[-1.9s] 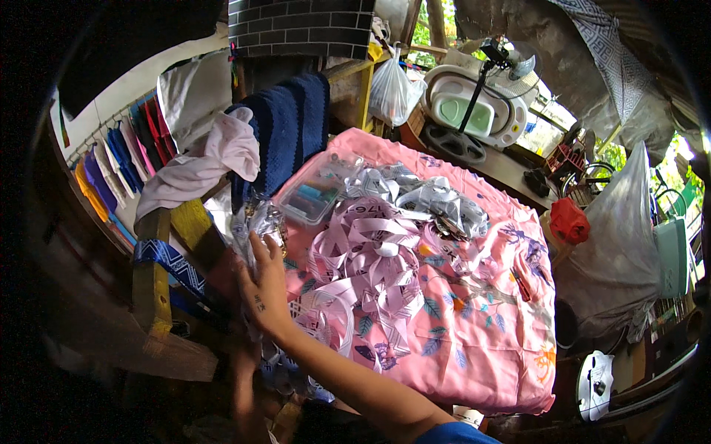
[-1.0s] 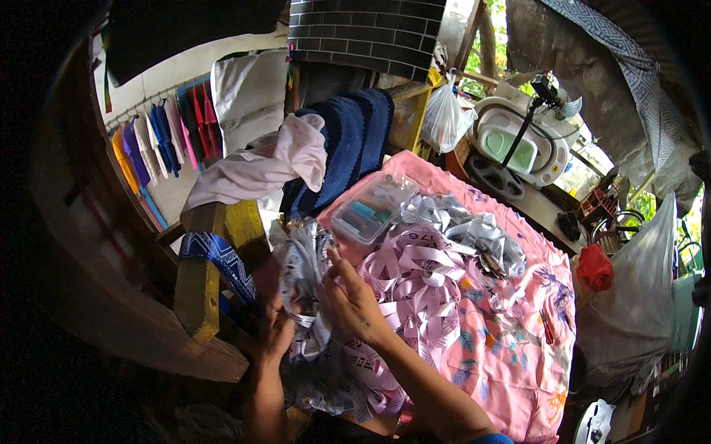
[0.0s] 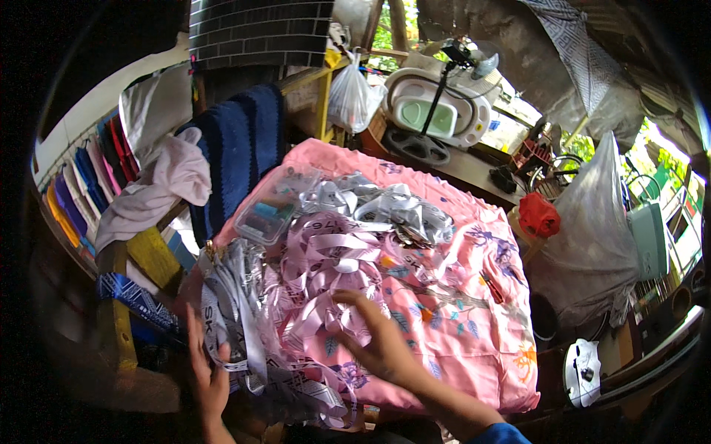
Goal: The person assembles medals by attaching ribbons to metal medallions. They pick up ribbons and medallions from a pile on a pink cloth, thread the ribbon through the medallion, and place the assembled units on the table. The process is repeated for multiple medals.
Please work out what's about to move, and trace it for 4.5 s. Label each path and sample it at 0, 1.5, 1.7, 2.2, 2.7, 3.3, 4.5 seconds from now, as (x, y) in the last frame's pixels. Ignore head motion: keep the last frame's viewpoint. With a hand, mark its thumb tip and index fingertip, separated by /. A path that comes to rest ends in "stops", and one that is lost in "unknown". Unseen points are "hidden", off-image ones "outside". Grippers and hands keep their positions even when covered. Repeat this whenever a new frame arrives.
bunch of silver medals on grey ribbons: (417, 216) (424, 230) (435, 278) (435, 276) (435, 271) (441, 271) (437, 322)
left hand: (225, 343)/(190, 304) (430, 260)/(424, 262) (449, 321)/(441, 322) (407, 287)/(418, 274) (402, 274)/(401, 269) (427, 283)/(435, 268) (424, 364)/(411, 348)
right hand: (335, 327)/(338, 294) (488, 288)/(489, 283) (493, 285)/(492, 282) (446, 301)/(452, 293) (458, 293)/(470, 275) (455, 277)/(450, 277) (489, 339)/(487, 331)

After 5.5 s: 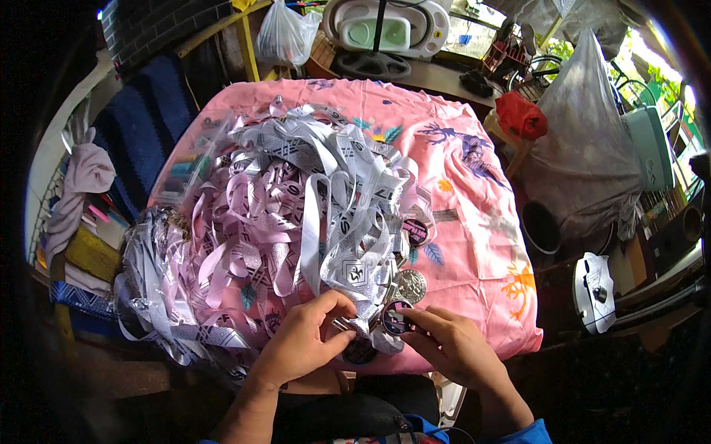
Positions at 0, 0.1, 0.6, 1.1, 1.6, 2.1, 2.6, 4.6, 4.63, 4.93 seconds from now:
bunch of silver medals on grey ribbons: (364, 272) (364, 273) (364, 269) (364, 264) (360, 268) (359, 266) (361, 266) (371, 247) (370, 245) (368, 229)
red thread snips: (409, 323) (402, 319) (367, 319) (385, 311) (383, 307) (381, 307) (385, 286) (397, 249) (403, 243) (399, 228)
left hand: (354, 335)/(349, 314) (358, 334)/(352, 311) (363, 336)/(358, 307) (358, 337)/(358, 305) (364, 313)/(347, 308) (363, 312)/(340, 300) (368, 299)/(333, 279) (375, 271)/(362, 263) (376, 268)/(362, 257) (412, 243)/(380, 239)
right hand: (403, 339)/(405, 313) (399, 338)/(401, 307) (394, 337)/(372, 311) (404, 330)/(388, 305) (408, 323)/(385, 299) (409, 321)/(384, 299) (411, 297)/(388, 281) (423, 262)/(404, 242) (428, 257)/(409, 236) (428, 237)/(410, 221)

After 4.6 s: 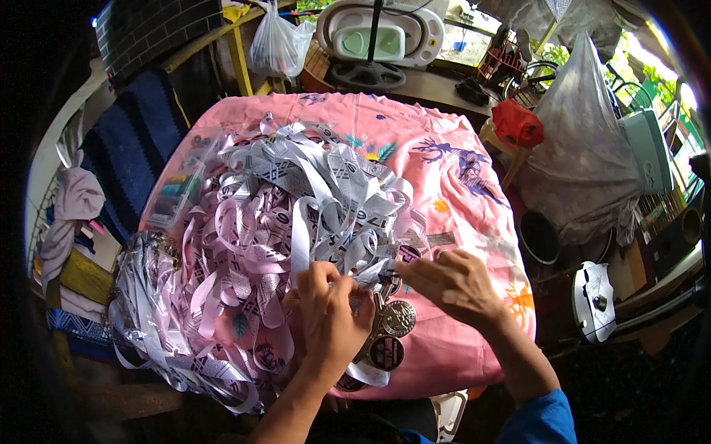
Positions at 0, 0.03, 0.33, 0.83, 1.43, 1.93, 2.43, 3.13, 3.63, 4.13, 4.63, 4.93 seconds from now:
bunch of silver medals on grey ribbons: (364, 272) (363, 270) (360, 254) (359, 251) (357, 258) (359, 303) (361, 310) (368, 305) (461, 337) (523, 285) (480, 322) (478, 328)
bunch of silver medals on grey ribbons: (289, 161) (289, 161) (289, 161) (289, 161) (289, 161) (289, 161) (289, 161) (289, 161) (289, 161) (289, 161) (289, 161) (348, 182)
red thread snips: (391, 273) (398, 267) (393, 251) (389, 260) (401, 242) (425, 231) (415, 386) (425, 376) (483, 293) (531, 191) (507, 268) (492, 304)
left hand: (369, 296)/(355, 288) (370, 294)/(355, 283) (406, 268)/(374, 263) (398, 273)/(372, 272) (380, 255)/(380, 255) (379, 267)/(380, 250) (314, 354)/(360, 295) (377, 354)/(389, 329) (434, 373)/(442, 293) (538, 346)/(532, 317) (488, 434)/(488, 391) (389, 236)/(366, 240)
right hand: (418, 286)/(398, 266) (423, 281)/(403, 260) (423, 260)/(405, 244) (417, 272)/(397, 251) (422, 253)/(407, 236) (426, 248)/(432, 230) (399, 393)/(380, 392) (405, 377)/(388, 385) (494, 287)/(475, 289) (507, 207)/(491, 211) (468, 328)/(478, 302) (477, 324)/(502, 310)

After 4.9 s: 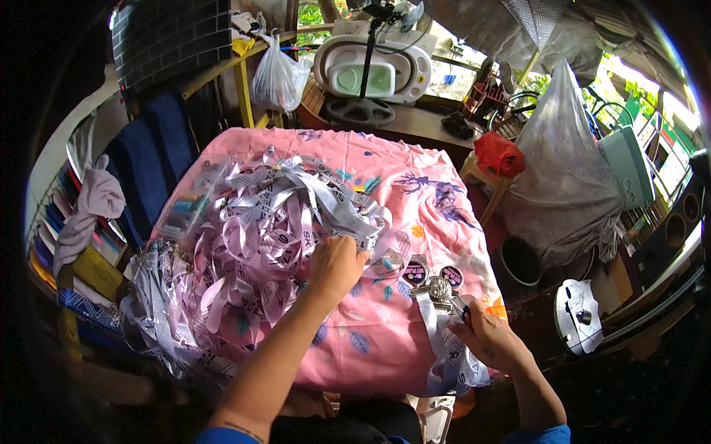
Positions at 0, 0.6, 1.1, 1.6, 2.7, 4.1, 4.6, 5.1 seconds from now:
bunch of silver medals on grey ribbons: (450, 333) (446, 317) stops
bunch of silver medals on grey ribbons: (339, 209) (353, 223) (340, 296) (321, 289) (319, 283) (345, 275) stops
red thread snips: (462, 313) (411, 322) (366, 327) (341, 278) (348, 332) (361, 316) (363, 312) (354, 306)
left hand: (372, 257)/(353, 261) (358, 262)/(349, 258) (322, 355)/(303, 336) (320, 357)/(324, 349) (347, 344)/(330, 329) (359, 320)/(331, 300) (347, 315)/(334, 293) (342, 307)/(334, 290)
right hand: (449, 330)/(472, 319) (441, 286)/(461, 282) (368, 343)/(357, 324) (330, 292)/(331, 268) (378, 345)/(363, 329) (381, 325)/(370, 310) (385, 323)/(371, 308) (373, 319)/(357, 305)

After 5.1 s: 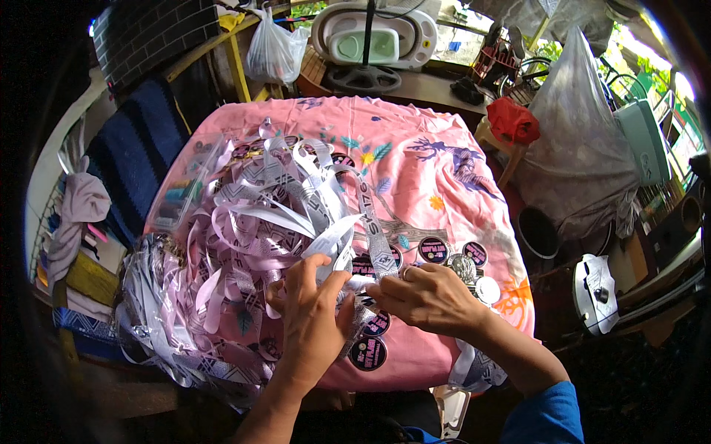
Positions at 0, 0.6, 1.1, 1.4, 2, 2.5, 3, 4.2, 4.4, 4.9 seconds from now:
bunch of silver medals on grey ribbons: (353, 266) (358, 269) (358, 266) (359, 265) (350, 269) (348, 270) (349, 280) (354, 271) stops
red thread snips: (368, 293) (382, 295) hidden hidden hidden (400, 288) (395, 301) (385, 304) (396, 306) hidden
left hand: (354, 296)/(343, 276) (364, 282)/(367, 265) (379, 261)/(376, 252) (384, 258)/(386, 249) (387, 251)/(386, 245) (384, 253)/(385, 246) (378, 270)/(386, 257) (373, 268)/(372, 269) (367, 273)/(370, 270) (352, 281)/(357, 250)
right hand: (389, 307)/(371, 292) (404, 309)/(390, 291) (395, 302)/(391, 290) (395, 294)/(394, 281) (390, 295)/(392, 295) (401, 303)/(414, 294) (397, 307)/(398, 302) (380, 296)/(380, 299) (393, 302)/(395, 301) (392, 296)/(392, 274)

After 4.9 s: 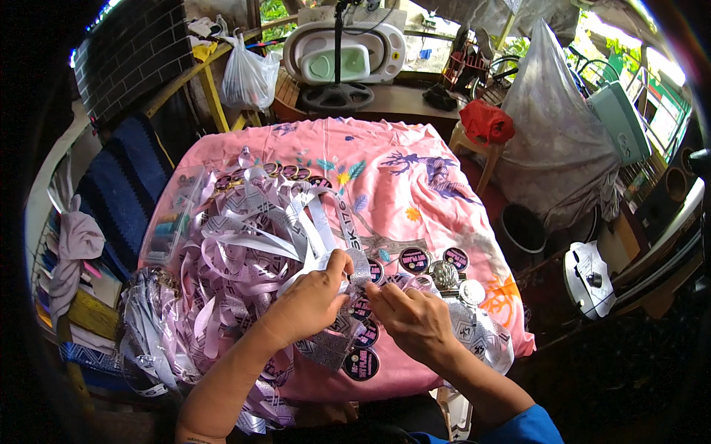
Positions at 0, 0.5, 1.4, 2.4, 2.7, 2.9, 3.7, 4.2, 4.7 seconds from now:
bunch of silver medals on grey ribbons: (342, 289) (341, 289) (339, 286) (326, 286) (328, 309) (370, 342) (480, 316) stops
red thread snips: hidden hidden (374, 289) (396, 375) (416, 367) hidden hidden hidden hidden
pile of pink-ribbon medals: (235, 275) (235, 275) (235, 275) (235, 275) (235, 275) (235, 275) (235, 275) (236, 235) (254, 246)
left hand: (340, 297)/(340, 267) (341, 301)/(337, 270) (337, 299)/(333, 296) (326, 331)/(334, 319) (392, 356)/(397, 342) (451, 381)/(464, 359) (338, 210)/(332, 203) (291, 215)/(297, 206) (218, 196)/(214, 198)
right hand: (379, 308)/(376, 286) (378, 308)/(373, 288) (355, 318)/(370, 289) (374, 386)/(366, 383) (439, 321)/(389, 331) (500, 320)/(450, 332) (458, 262)/(461, 247) (474, 315)/(486, 290) (482, 307)/(490, 283)

